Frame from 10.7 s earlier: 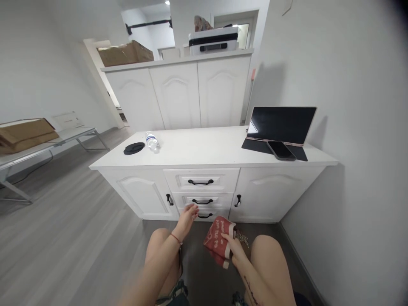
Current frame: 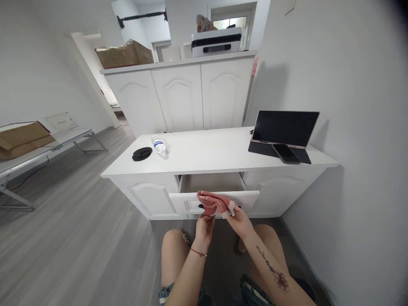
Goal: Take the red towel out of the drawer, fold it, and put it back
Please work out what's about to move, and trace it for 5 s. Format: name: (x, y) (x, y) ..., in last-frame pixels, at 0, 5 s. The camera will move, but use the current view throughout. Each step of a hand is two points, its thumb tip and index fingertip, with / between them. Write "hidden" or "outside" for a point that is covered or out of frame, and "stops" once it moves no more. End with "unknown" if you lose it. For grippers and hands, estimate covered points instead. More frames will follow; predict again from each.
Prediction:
red patterned towel: (214, 204) (232, 215)
white drawer with black handle: (214, 203) (212, 183)
left hand: (212, 217)/(207, 214) (214, 244)/(211, 240)
right hand: (228, 201)/(222, 196) (229, 208)/(229, 206)

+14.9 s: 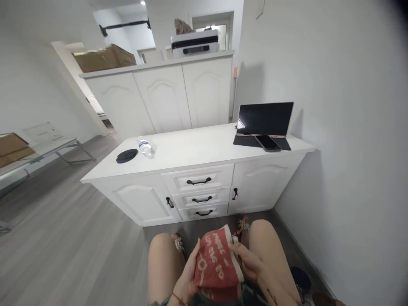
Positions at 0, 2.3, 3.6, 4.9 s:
red patterned towel: (217, 262) (160, 247) (207, 202) (199, 177)
white drawer with black handle: (199, 179) (202, 207) (205, 222) (205, 222)
left hand: (204, 240)/(217, 246) (159, 247)/(158, 241) (205, 213)/(216, 208) (207, 184)/(205, 179)
right hand: (227, 243)/(223, 243) (202, 216)/(198, 215) (205, 234)/(200, 231) (205, 235)/(201, 232)

